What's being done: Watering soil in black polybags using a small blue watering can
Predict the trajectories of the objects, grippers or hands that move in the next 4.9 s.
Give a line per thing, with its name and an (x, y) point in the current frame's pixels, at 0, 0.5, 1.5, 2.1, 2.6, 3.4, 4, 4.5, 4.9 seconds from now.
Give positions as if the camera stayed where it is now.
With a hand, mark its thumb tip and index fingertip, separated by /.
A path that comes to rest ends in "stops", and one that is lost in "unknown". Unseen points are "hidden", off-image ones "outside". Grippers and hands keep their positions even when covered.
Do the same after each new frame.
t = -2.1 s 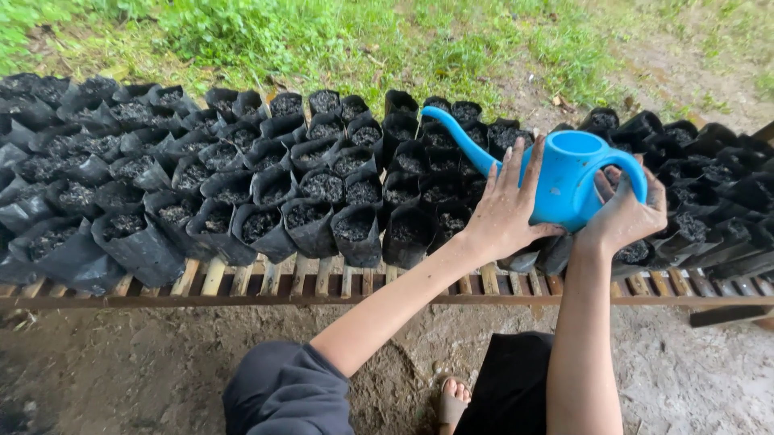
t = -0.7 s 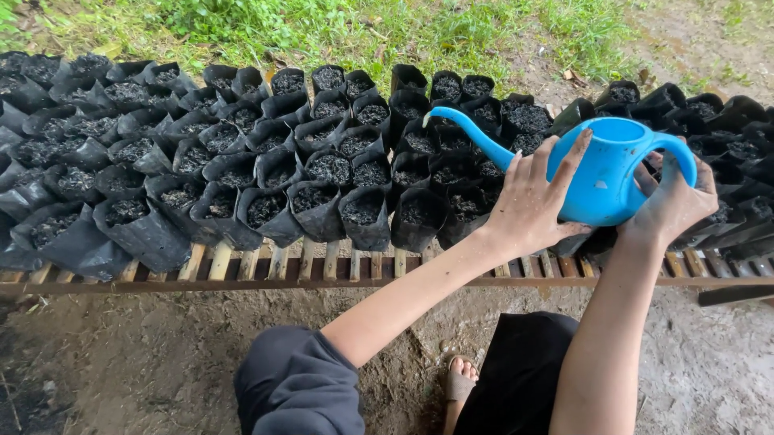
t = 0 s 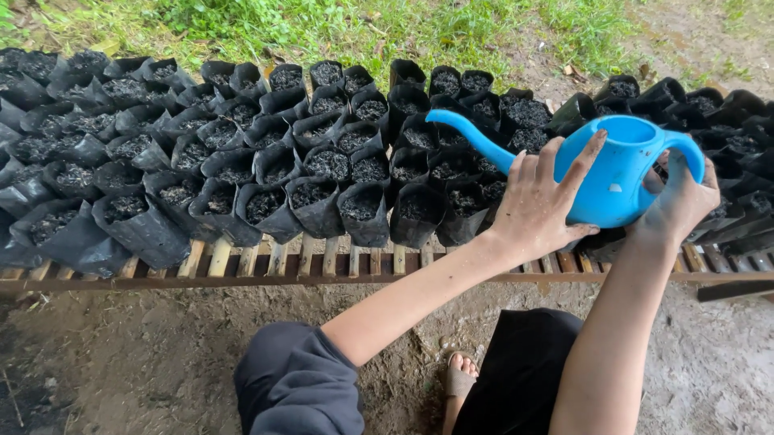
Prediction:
small blue watering can: (612, 173) (612, 177) (612, 180) (613, 181) (630, 184) (637, 197) (631, 201) (628, 202) (638, 191)
left hand: (597, 232)/(598, 137) (596, 236)/(597, 142) (601, 237)/(596, 147) (599, 237)/(598, 149) (606, 242)/(621, 159) (605, 253)/(625, 177) (603, 255)/(617, 184) (602, 258)/(611, 186) (610, 251)/(632, 168)
right hand: (675, 151)/(673, 148) (674, 152)/(678, 142) (675, 154)/(684, 143) (676, 155)/(685, 144) (691, 156)/(689, 149) (693, 167)/(701, 152) (691, 170)/(694, 153) (686, 168)/(695, 150) (698, 160)/(693, 161)

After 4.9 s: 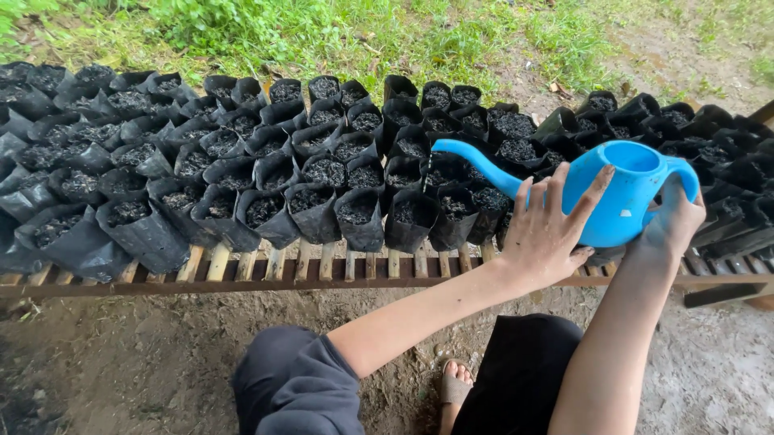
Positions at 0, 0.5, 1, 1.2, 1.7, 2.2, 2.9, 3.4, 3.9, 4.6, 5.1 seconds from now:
small blue watering can: (616, 196) (609, 178) (625, 171) (629, 170) (603, 164) (590, 159) (575, 158) (567, 161) (570, 167) stops
left hand: (592, 252)/(607, 173) (613, 216)/(599, 134) (631, 205)/(612, 112) (639, 200)/(615, 114) (622, 185)/(589, 113) (602, 180)/(577, 112) (580, 181)/(558, 119) (570, 182)/(552, 119) (578, 187)/(562, 124) (547, 171)/(584, 143) (548, 224)/(579, 133)
right hand: (670, 168)/(665, 169) (676, 173)/(684, 176) (711, 175)/(710, 184) (713, 180)/(708, 184) (661, 170)/(664, 176) (658, 160)/(636, 165) (643, 166)/(622, 164) (623, 168)/(604, 166) (638, 168)/(614, 171) (628, 170)/(617, 163) (637, 164)/(614, 167)

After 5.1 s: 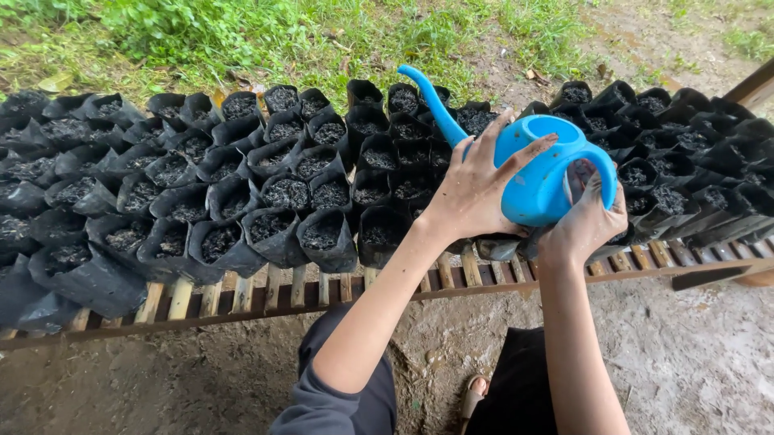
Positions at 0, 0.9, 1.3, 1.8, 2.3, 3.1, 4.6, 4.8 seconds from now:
small blue watering can: (541, 170) (542, 171) (541, 169) (542, 168) (541, 166) (547, 167) (567, 180) (567, 180)
left hand: (527, 230)/(549, 135) (535, 229)/(546, 140) (535, 228)/(542, 136) (537, 227)/(539, 131) (539, 224)/(536, 130) (546, 228)/(545, 131) (572, 240)/(575, 147) (573, 240)/(575, 148)
right hand: (614, 164)/(590, 167) (600, 169)/(590, 162) (597, 164)/(591, 156) (594, 161)/(591, 151) (594, 159)/(590, 148) (596, 164)/(596, 155) (636, 174)/(637, 166) (634, 176)/(637, 165)

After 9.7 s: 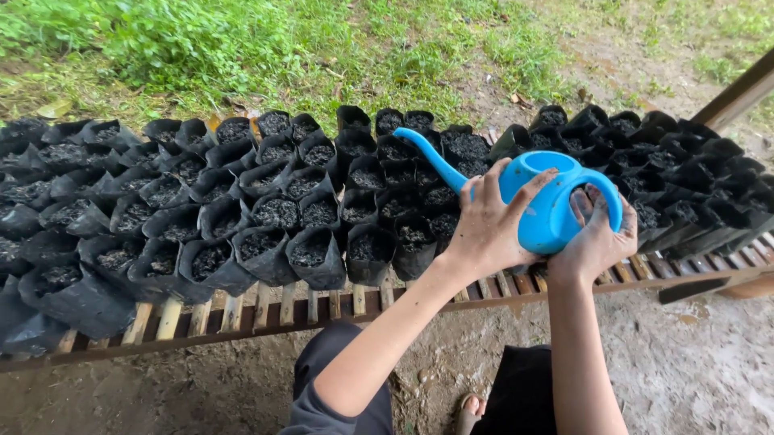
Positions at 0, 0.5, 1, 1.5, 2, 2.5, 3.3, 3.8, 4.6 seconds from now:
small blue watering can: (544, 202) (542, 202) (542, 202) (543, 203) (547, 203) (547, 203) (551, 204) (563, 212) (563, 212)
left hand: (553, 257)/(549, 171) (543, 252)/(554, 167) (537, 249)/(553, 167) (540, 250)/(552, 168) (554, 258)/(551, 173) (557, 257)/(550, 173) (559, 257)/(558, 174) (556, 256)/(573, 179) (577, 265)/(571, 183)
right hand: (604, 194)/(604, 188) (605, 191)/(606, 193) (605, 190)/(604, 193) (608, 189)/(604, 194) (611, 195)/(611, 190) (612, 195)/(611, 188) (613, 196)/(610, 193) (622, 197)/(617, 193) (624, 204)/(628, 197)

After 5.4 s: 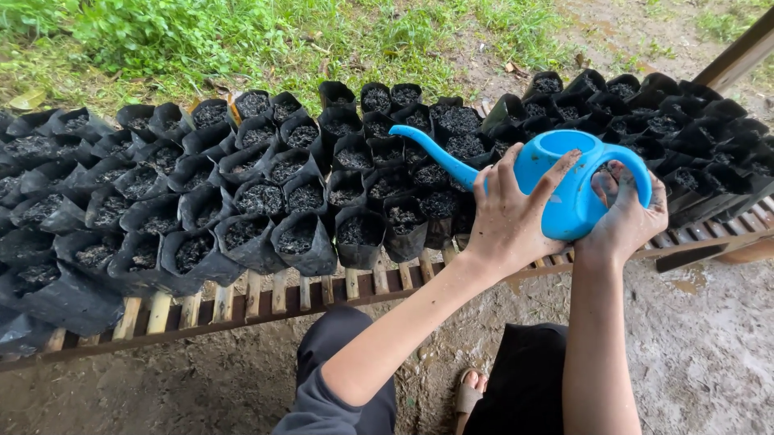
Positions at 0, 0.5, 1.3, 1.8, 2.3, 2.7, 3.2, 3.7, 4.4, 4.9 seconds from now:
small blue watering can: (564, 185) (573, 190) (580, 196) (585, 194) (594, 199) (598, 204) (603, 195) (619, 196) (588, 196) (583, 193)
left hand: (576, 240)/(569, 156) (578, 241)/(586, 163) (595, 251)/(591, 172) (599, 253)/(600, 169) (600, 252)/(610, 177) (609, 256)/(616, 183) (607, 255)/(624, 167) (617, 254)/(642, 166) (579, 250)/(605, 166) (575, 250)/(594, 162)
right hand: (627, 172)/(628, 169) (634, 172)/(637, 171) (644, 169)/(650, 185) (646, 169)/(647, 173) (655, 172)/(653, 187) (658, 174)/(655, 189) (666, 174)/(655, 177) (685, 185)/(672, 188) (650, 186)/(643, 185) (646, 181)/(642, 183)

